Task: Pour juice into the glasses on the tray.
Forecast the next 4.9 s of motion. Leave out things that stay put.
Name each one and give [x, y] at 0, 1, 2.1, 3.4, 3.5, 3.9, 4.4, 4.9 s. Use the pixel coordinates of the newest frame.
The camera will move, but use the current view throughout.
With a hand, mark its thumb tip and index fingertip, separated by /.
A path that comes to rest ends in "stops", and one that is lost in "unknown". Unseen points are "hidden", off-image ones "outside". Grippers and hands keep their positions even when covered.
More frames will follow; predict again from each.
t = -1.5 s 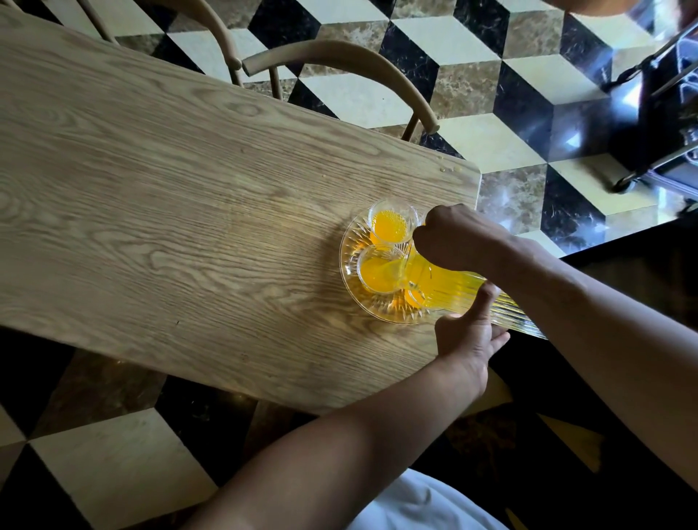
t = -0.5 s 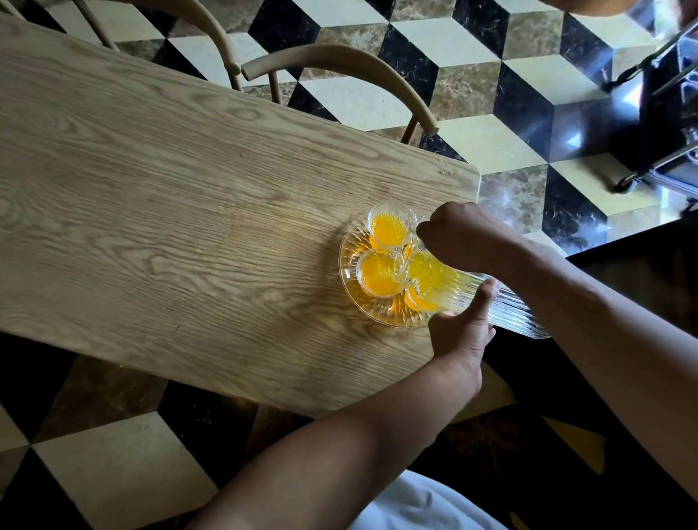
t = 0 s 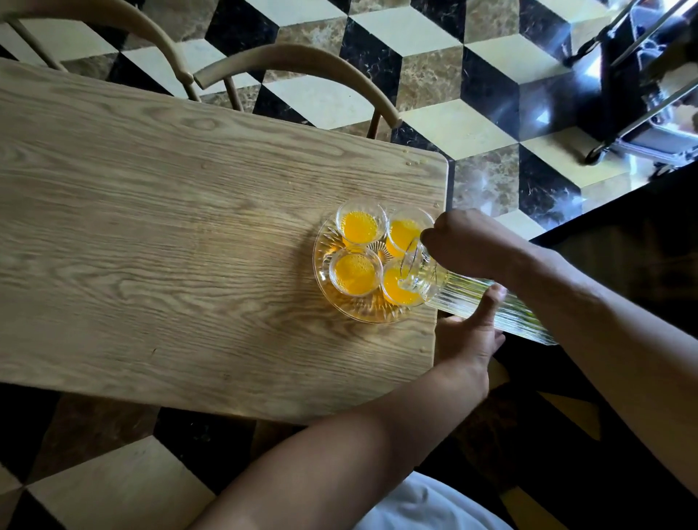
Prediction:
clear ribbed glass pitcher: [482, 297] [499, 297] [487, 294] [411, 382] [372, 384] [229, 345] [203, 227] [239, 185]
right hand: [434, 237]/[449, 254] [440, 246]/[447, 259] [430, 237]/[441, 249] [430, 347]/[427, 376] [387, 356]/[391, 381] [222, 321]/[228, 350] [188, 242]/[201, 249] [217, 219]/[206, 202]

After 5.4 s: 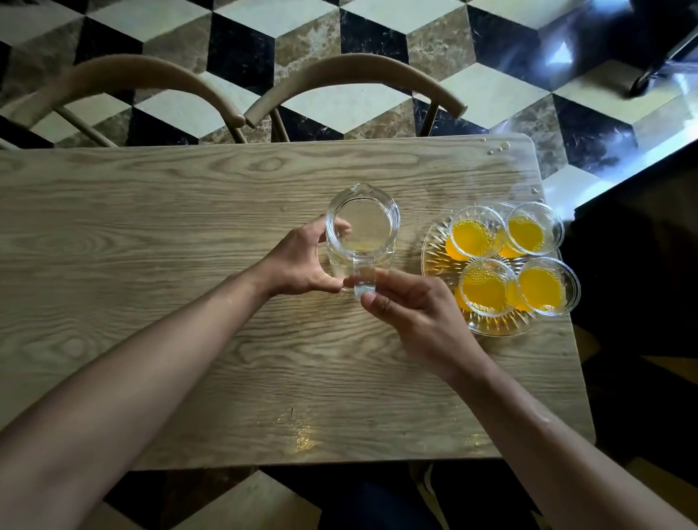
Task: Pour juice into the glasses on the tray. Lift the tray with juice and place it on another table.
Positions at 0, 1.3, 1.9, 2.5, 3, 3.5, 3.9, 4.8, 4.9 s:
clear ribbed glass pitcher: [361, 236] [357, 234] [342, 244] stops
left hand: [345, 287]/[346, 232] [356, 296]/[336, 216] [346, 346]/[302, 286] [413, 361]/[403, 339] [417, 298]/[410, 289] [417, 273]/[403, 265] [422, 266]/[406, 262] [414, 278]/[419, 271] [414, 280]/[420, 271]
right hand: [366, 297]/[354, 278] [373, 302]/[364, 269] [499, 333]/[498, 291] [625, 330]/[616, 304] [573, 294]/[569, 287] [547, 267]/[544, 274] [542, 261]/[548, 268] [547, 264]/[549, 268] [549, 265]/[554, 269]

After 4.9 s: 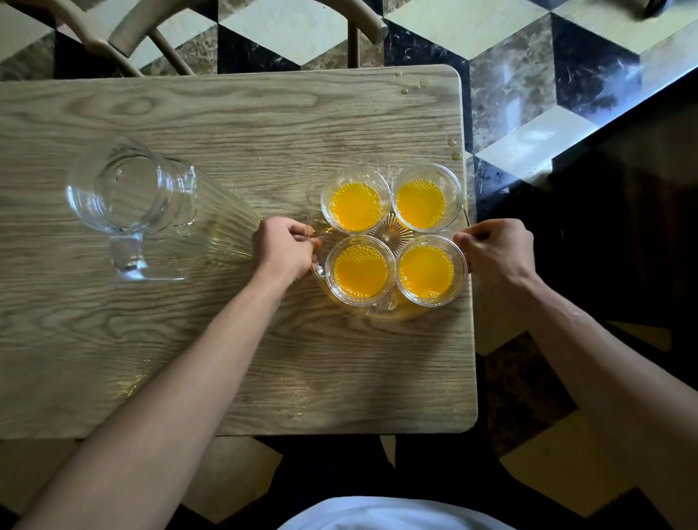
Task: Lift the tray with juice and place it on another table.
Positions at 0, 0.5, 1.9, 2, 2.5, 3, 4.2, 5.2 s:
round glass tray with four cups of juice: [388, 242] [389, 264] outside outside outside outside outside outside
left hand: [313, 248]/[314, 239] [315, 259]/[310, 255] outside outside outside outside outside outside
right hand: [456, 234]/[458, 240] [463, 253]/[465, 261] [265, 431]/[265, 442] [232, 451]/[233, 460] outside outside outside outside

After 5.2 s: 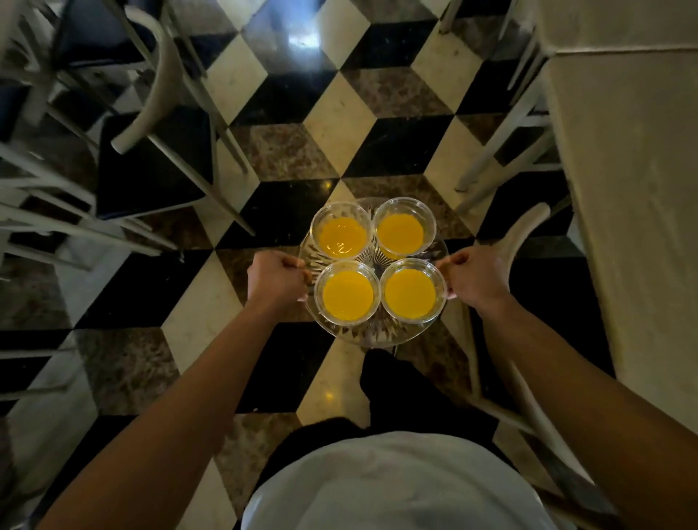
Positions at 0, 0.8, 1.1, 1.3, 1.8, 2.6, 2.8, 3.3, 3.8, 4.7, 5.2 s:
round glass tray with four cups of juice: [374, 272] [368, 116] [363, 76] [359, 52] outside outside outside outside outside outside outside
left hand: [295, 277]/[302, 274] [308, 123]/[309, 119] [303, 80]/[306, 75] [299, 55]/[304, 49] [314, 7]/outside outside outside outside outside outside outside
right hand: [439, 264]/[437, 271] [425, 108]/[422, 110] [416, 68]/[413, 73] [410, 45]/[409, 46] outside outside outside outside outside outside outside

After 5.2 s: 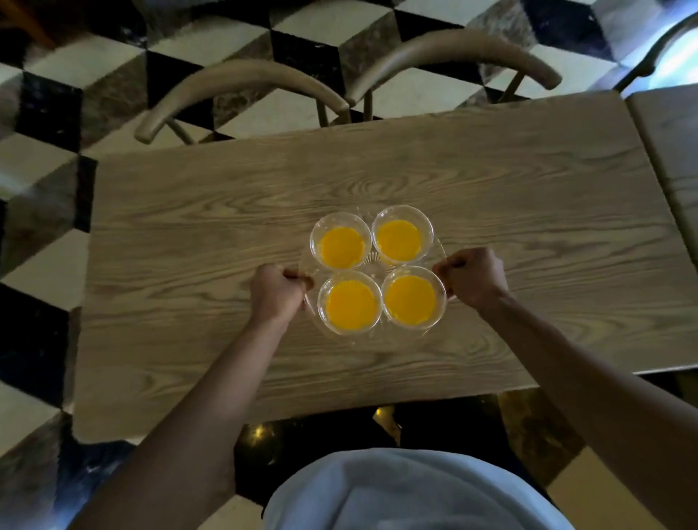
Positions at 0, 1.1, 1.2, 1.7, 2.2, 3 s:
round glass tray with four cups of juice: [374, 275] [366, 258] stops
left hand: [313, 284]/[312, 282] [301, 264]/[307, 257] [301, 263]/[306, 256] [303, 265]/[308, 259] [305, 266]/[311, 259] [310, 263]/[313, 259]
right hand: [441, 271]/[437, 273] [423, 256]/[421, 257] [423, 255]/[420, 257] [424, 257]/[421, 258] [428, 260]/[423, 260] [427, 260]/[426, 267]

